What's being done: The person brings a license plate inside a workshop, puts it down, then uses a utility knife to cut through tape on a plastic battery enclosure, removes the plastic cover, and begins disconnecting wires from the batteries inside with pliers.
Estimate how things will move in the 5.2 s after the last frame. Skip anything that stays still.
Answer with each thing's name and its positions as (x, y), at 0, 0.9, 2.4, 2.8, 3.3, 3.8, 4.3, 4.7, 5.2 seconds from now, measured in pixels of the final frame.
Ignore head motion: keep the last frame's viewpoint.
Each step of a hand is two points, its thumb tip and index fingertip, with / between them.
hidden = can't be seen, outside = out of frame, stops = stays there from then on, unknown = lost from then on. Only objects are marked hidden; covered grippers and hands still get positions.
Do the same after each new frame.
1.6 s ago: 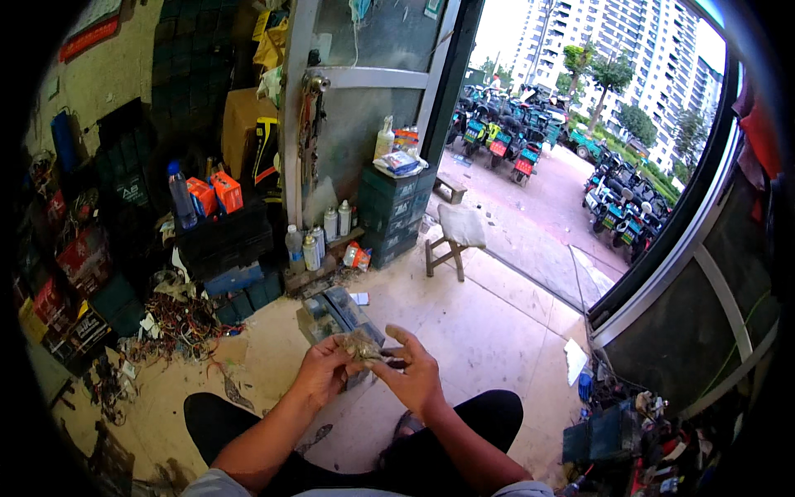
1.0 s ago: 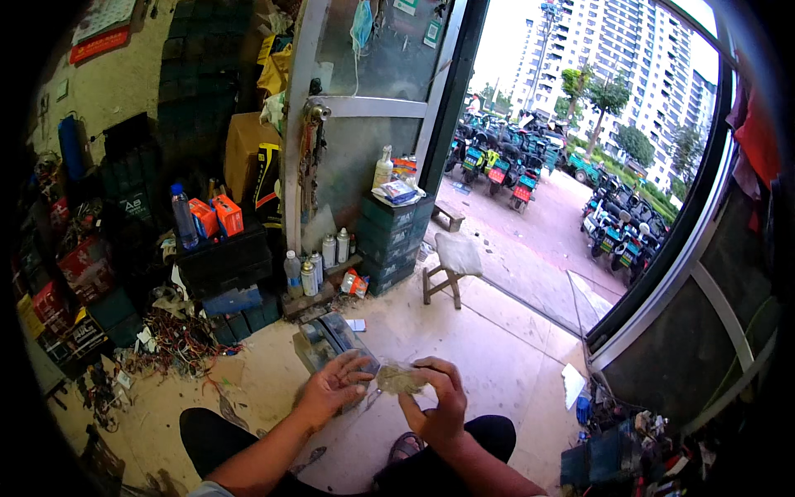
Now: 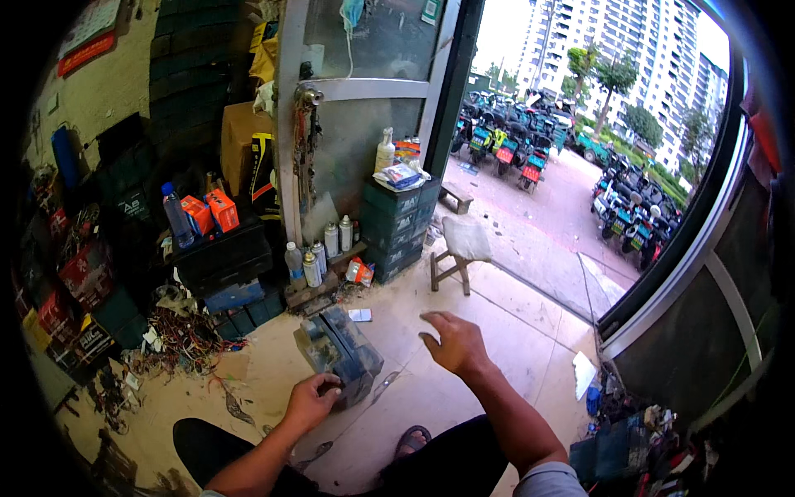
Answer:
blue-gray battery case cover: (353, 344) (360, 349) (308, 385) (309, 390) (314, 385) (313, 387) (316, 389) (317, 392) (311, 394)
blue-gray battery case base tray: (322, 349) (337, 365) (293, 373) (298, 372) (306, 367) (324, 360) (284, 370) (286, 369) (292, 382)
left hand: (337, 393)/(338, 384) (331, 357)/(344, 341) (258, 400)/(250, 388) (251, 382)/(247, 370) (293, 379)/(294, 366) (320, 366)/(323, 354) (330, 362)/(330, 358) (329, 362)/(329, 360) (332, 365)/(326, 344)
right hand: (427, 333)/(428, 316) (419, 385)/(416, 370) (390, 398)/(393, 392) (387, 414)/(389, 407) (396, 440)/(394, 435) (398, 442)/(395, 435) (398, 440)/(395, 433) (398, 442)/(395, 436) (463, 464)/(456, 466)

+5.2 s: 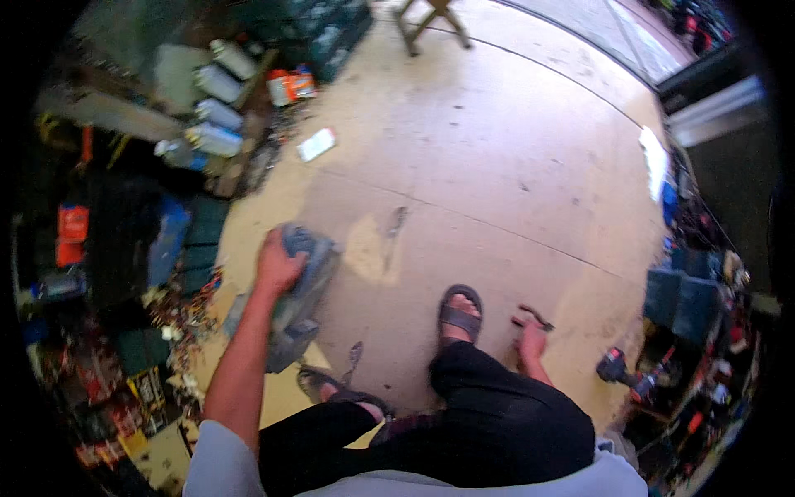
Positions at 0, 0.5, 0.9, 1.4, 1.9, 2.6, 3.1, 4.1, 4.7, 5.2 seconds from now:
blue-gray battery case cover: (304, 304) (320, 319) (315, 326) (312, 321) (319, 321) (317, 322) (312, 326) (316, 332) (334, 348) (344, 340)
blue-gray battery case base tray: (276, 304) (309, 293) (304, 300) (298, 295) (303, 292) (304, 293) (296, 297) (342, 370) hidden hidden
red-handled pliers: (534, 318) (547, 298) (365, 313) (346, 309) (407, 291) (443, 265) (466, 260) stops
left hand: (305, 255)/(285, 227) (303, 301)/(285, 270) (244, 316)/(230, 318) (243, 312)/(230, 315) (241, 313)/(231, 316) (242, 312)/(230, 311) (228, 310)/(247, 311) (257, 362)/(273, 349) (286, 372)/(295, 369) (294, 361)/(293, 364)
right hand: (528, 316)/(520, 317) (540, 302)/(538, 305) (402, 303)/(400, 293) (376, 298)/(381, 297) (432, 293)/(441, 289) (449, 273)/(461, 269) (353, 256)/(356, 274) (377, 308)/(375, 316) (372, 310)/(387, 315) (383, 309)/(397, 297)

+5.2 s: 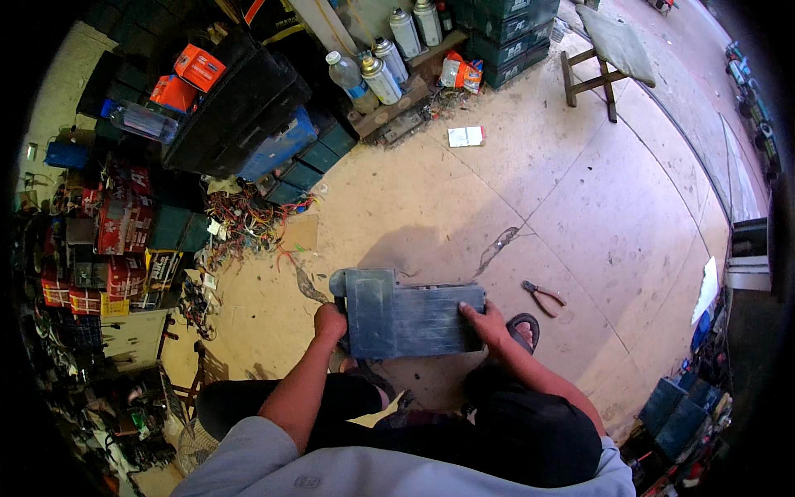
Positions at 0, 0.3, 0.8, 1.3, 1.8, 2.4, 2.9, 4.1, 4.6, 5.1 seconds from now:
blue-gray battery case cover: (407, 317) (414, 321) (514, 352) (502, 312) (510, 259) (590, 238) (597, 240) stops
blue-gray battery case base tray: hidden hidden (346, 305) (346, 305) (346, 305) (346, 305) (344, 295) (428, 325) (430, 316) (416, 297)
black battery with red label: hidden hidden (462, 319) (462, 319) (462, 319) (462, 319) (462, 319) (483, 295) (490, 268) (490, 268)
black battery with red label: hidden hidden (412, 320) (412, 320) (412, 320) (412, 320) (412, 320) (437, 272) (434, 239) (434, 239)
black battery with red label: hidden hidden (372, 334) (372, 334) (372, 334) (372, 334) (372, 334) (392, 285) (392, 276) (362, 219)
left hand: (343, 313)/(339, 315) (358, 317)/(353, 322) (513, 325)/(494, 318) (480, 301)/(488, 289) (507, 292)/(504, 281) (335, 300)/(335, 304) (339, 309)/(362, 315) (347, 295)/(348, 310) (344, 287)/(357, 297) (291, 235)/(307, 246)
right hand: (464, 305)/(473, 300) (482, 295)/(492, 293) (594, 326)/(593, 288) (595, 309)/(615, 277) (569, 275)/(535, 280) (596, 264)/(587, 266) (501, 318)/(505, 308) (508, 307)/(506, 308) (483, 331)/(507, 300) (496, 315)/(531, 281)

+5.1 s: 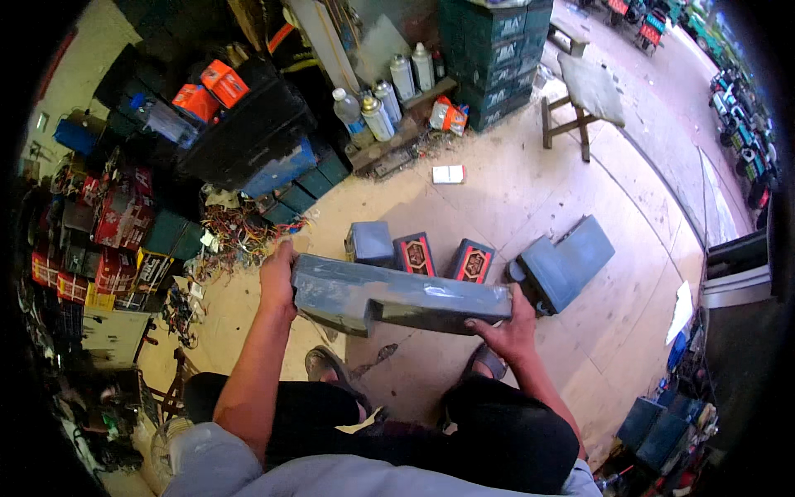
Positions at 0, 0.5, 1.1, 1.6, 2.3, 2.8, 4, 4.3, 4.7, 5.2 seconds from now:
blue-gray battery case base tray: (397, 298) (337, 329) (287, 310) (254, 282) (239, 255) (256, 296) (265, 324) (267, 321) (263, 318) (278, 310)
black battery with red label: (471, 263) (471, 263) (471, 263) (471, 263) (471, 263) (471, 263) (448, 283) (461, 292) stops
strip of clear tape: hidden hidden (294, 256) (618, 144) (496, 454) hidden hidden hidden hidden hidden
left hand: (288, 247)/(302, 259) (258, 246)/(281, 251) (331, 343)/(286, 295) (228, 276)/(228, 279) (182, 246)/(192, 245) (213, 296)/(222, 299) (230, 347)/(236, 341) (235, 344)/(241, 337) (244, 351)/(238, 346) (257, 341)/(262, 343)
right hand: (467, 323)/(499, 296) (363, 302)/(429, 268) (291, 277)/(297, 281) (632, 205)/(614, 170) (484, 460)/(487, 460) (512, 355)/(525, 344) (465, 289)/(476, 284) (477, 300)/(479, 299) (491, 288)/(493, 282) (516, 319)/(525, 311)

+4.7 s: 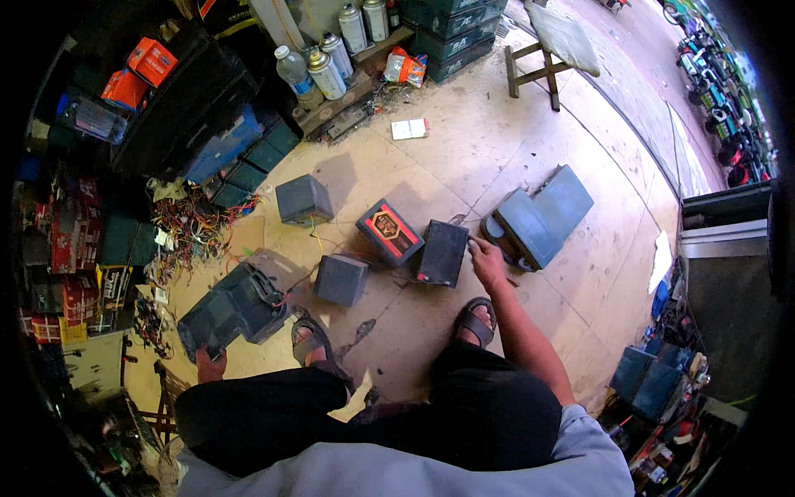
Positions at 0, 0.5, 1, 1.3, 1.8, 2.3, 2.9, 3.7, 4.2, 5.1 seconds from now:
blue-gray battery case base tray: (232, 312) (246, 301) stops
red-handled pliers: (497, 277) (498, 270) (467, 298) (458, 303) (458, 308) (446, 311) (441, 305) (443, 303) (442, 301) (428, 300)
thin battery connecting wire: hidden (406, 280) (406, 280) (406, 280) (416, 282) (422, 284) (431, 286) (430, 284) (430, 285) (408, 281)
left hand: (220, 352)/(214, 347) (231, 338)/(237, 339) (254, 275)/(255, 266) (394, 315)/(398, 300) (422, 305)/(423, 284) (423, 304)/(424, 284) (432, 291)/(430, 285) (432, 288)/(428, 285) (432, 289)/(427, 284) (415, 284)/(409, 280)
right hand: (468, 249)/(470, 242) (498, 279)/(505, 270) (466, 302)/(460, 293) (454, 308)/(447, 301) (455, 315)/(448, 308) (441, 326)/(436, 317) (436, 320)/(432, 315) (435, 309)/(430, 320) (431, 307)/(431, 315) (422, 311)/(426, 314)

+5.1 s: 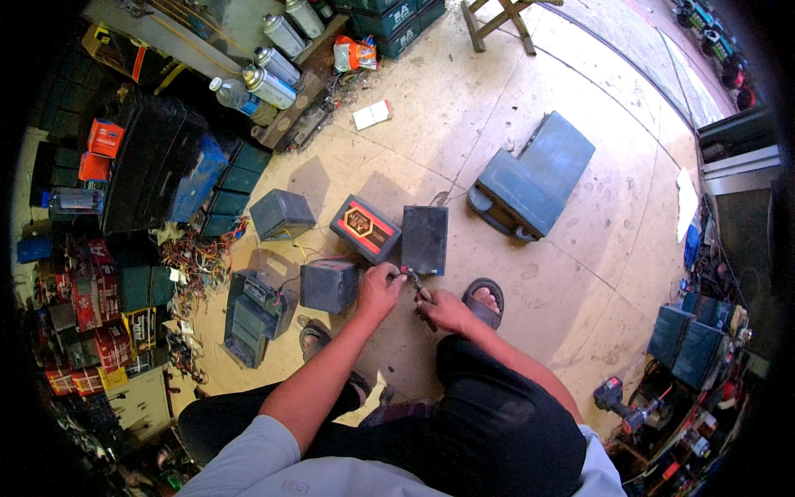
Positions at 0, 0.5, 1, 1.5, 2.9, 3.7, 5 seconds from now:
red-handled pliers: (420, 291) (424, 283) (420, 288) (421, 287) (420, 301) (394, 310) (392, 305)
black battery with red label: (365, 229) (365, 229) (365, 229) (365, 229) (363, 226) (372, 257) (372, 257)
thin battery connecting wire: (400, 273) (399, 274) (397, 274) (397, 273) (347, 257) (354, 272) (365, 291)
left hand: (403, 276)/(396, 273) (403, 280)/(396, 275) (401, 276)/(395, 271) (402, 277)/(395, 271) (353, 265)/(360, 266) (329, 277)/(334, 277) (351, 306)/(354, 300)
right hand: (418, 303)/(425, 305) (434, 296)/(437, 292) (421, 298)/(428, 309) (416, 297)/(423, 310) (414, 310)/(420, 317) (395, 324)/(398, 330) (390, 318)/(396, 326)

